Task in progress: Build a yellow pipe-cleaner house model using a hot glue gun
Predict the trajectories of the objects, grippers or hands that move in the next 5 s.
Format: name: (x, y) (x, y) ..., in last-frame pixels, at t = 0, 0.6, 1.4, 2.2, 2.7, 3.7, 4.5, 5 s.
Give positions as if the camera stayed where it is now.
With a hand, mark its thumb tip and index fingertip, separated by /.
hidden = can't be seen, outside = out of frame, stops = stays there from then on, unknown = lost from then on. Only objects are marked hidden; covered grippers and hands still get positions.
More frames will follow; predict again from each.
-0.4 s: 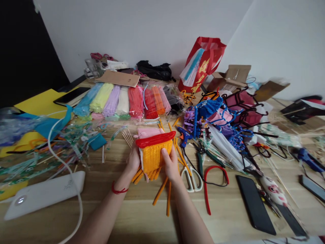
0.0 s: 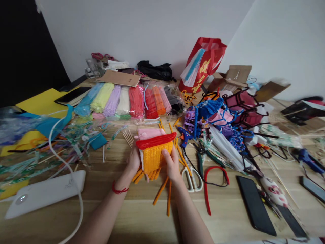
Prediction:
yellow pipe-cleaner house with red trim: (155, 152) (155, 152) (155, 146) (153, 129) (153, 129) (153, 129) (157, 132) (158, 138)
left hand: (139, 142)/(142, 146) (140, 142)/(142, 143) (137, 141)/(135, 133) (143, 143)/(141, 140) (145, 147)/(141, 137) (149, 146)/(140, 133) (150, 150)/(149, 150) (145, 145)/(144, 144)
right hand: (164, 150)/(163, 140) (164, 151)/(163, 141) (168, 146)/(174, 140) (160, 149)/(159, 146) (164, 148)/(161, 140) (157, 155)/(157, 142) (158, 155)/(161, 141) (165, 150)/(165, 149)

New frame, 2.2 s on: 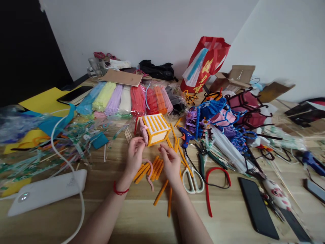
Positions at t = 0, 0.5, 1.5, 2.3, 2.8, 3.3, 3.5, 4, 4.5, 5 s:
yellow pipe-cleaner house with red trim: (154, 129) (154, 129) (155, 129) (158, 132) (160, 138) stops
left hand: (144, 143)/(143, 139) (147, 147)/(143, 137) (151, 146)/(142, 132) (152, 151)/(151, 150) (146, 145)/(146, 144) (147, 145)/(145, 144) (146, 145)/(146, 144) (142, 143)/(143, 136) (137, 138)/(140, 138) (139, 138)/(141, 141)
right hand: (162, 149)/(160, 146) (166, 148)/(163, 141) (158, 155)/(159, 142) (160, 155)/(163, 141) (167, 150)/(167, 150) (163, 149)/(167, 149) (163, 149)/(167, 148) (163, 151)/(167, 150) (164, 152)/(168, 152) (164, 153)/(168, 154)

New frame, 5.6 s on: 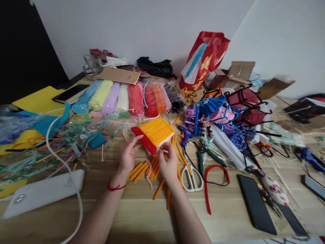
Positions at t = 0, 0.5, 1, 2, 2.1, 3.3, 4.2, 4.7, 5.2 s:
yellow pipe-cleaner house with red trim: (154, 134) (149, 134) (143, 138) (155, 142) stops
curved pink pipe cleaner: (150, 165) (150, 165) (150, 165) (153, 164) (153, 167) (148, 189) stops
short yellow pipe-cleaner piece: hidden hidden hidden hidden hidden (129, 151) (142, 120) (145, 120) (146, 121)
short yellow pipe-cleaner piece: hidden hidden hidden hidden hidden (147, 175) (146, 171) (146, 176) (171, 128)
left hand: (134, 139)/(140, 136) (124, 145)/(132, 149) (123, 137)/(128, 140) (134, 175)/(135, 175) (134, 179)/(136, 178) (134, 153)/(136, 149) (144, 122)/(147, 122) stops
right hand: (161, 151)/(162, 146) (165, 147)/(164, 142) (164, 146)/(157, 141) (196, 148)/(191, 149) (189, 156)/(186, 157) (165, 182)/(160, 184) (142, 177)/(145, 174) (144, 182)/(144, 182) (171, 133)/(168, 131)

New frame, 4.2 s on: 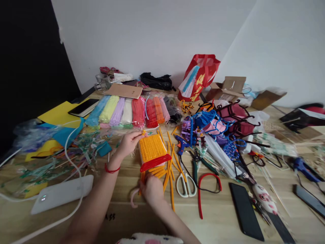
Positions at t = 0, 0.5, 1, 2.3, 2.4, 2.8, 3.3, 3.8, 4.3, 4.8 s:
short yellow pipe-cleaner piece: (144, 134) (146, 133) (146, 134) (151, 140) stops
short yellow pipe-cleaner piece: (146, 178) (146, 181) (167, 140) (161, 140) (159, 138) (156, 138) stops
left hand: (145, 136)/(147, 135) (145, 136)/(148, 135) (146, 137)/(148, 135) (148, 141)/(151, 139) stops
right hand: (143, 182)/(145, 181) (144, 186)/(144, 186) (167, 145)/(165, 143) (161, 147)/(156, 143) (160, 147)/(155, 140) (155, 140)/(152, 137) (154, 139)/(152, 139) stops

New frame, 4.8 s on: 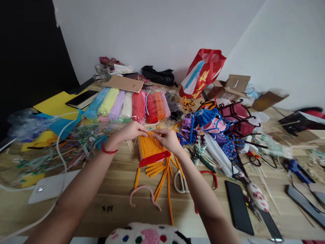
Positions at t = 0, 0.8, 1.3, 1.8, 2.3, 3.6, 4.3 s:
short yellow pipe-cleaner piece: (137, 178) (137, 178) (137, 178) (137, 178) hidden (140, 143) (150, 141)
left hand: (147, 135)/(150, 134) (147, 136)/(151, 135) (151, 133)/(153, 126) unknown

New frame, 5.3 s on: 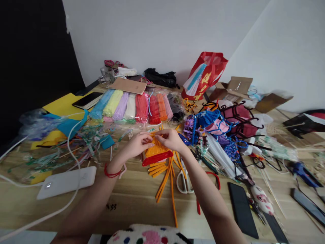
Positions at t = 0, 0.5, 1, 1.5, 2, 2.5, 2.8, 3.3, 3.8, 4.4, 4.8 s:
short yellow pipe-cleaner piece: (155, 138) (158, 139) (163, 130) (165, 133) (163, 138) (163, 138) (163, 138) hidden hidden hidden hidden
short yellow pipe-cleaner piece: (151, 141) (151, 145) (152, 145) (155, 147) (153, 146) (153, 149) (155, 161) (160, 183) (156, 166) (154, 176) (151, 178)
left hand: (154, 145)/(153, 142) (156, 138)/(153, 138) (159, 136)/(160, 135) (160, 136)/(159, 136) (158, 135)/(158, 134) (159, 136)/(159, 135) (162, 146)/(164, 145) (165, 173)/(168, 173) (153, 182)/(168, 178) (154, 178)/(164, 175) (146, 161)/(151, 158)
right hand: (157, 137)/(154, 137) (154, 135)/(153, 138) (159, 133)/(158, 127) (166, 135)/(163, 130) unknown

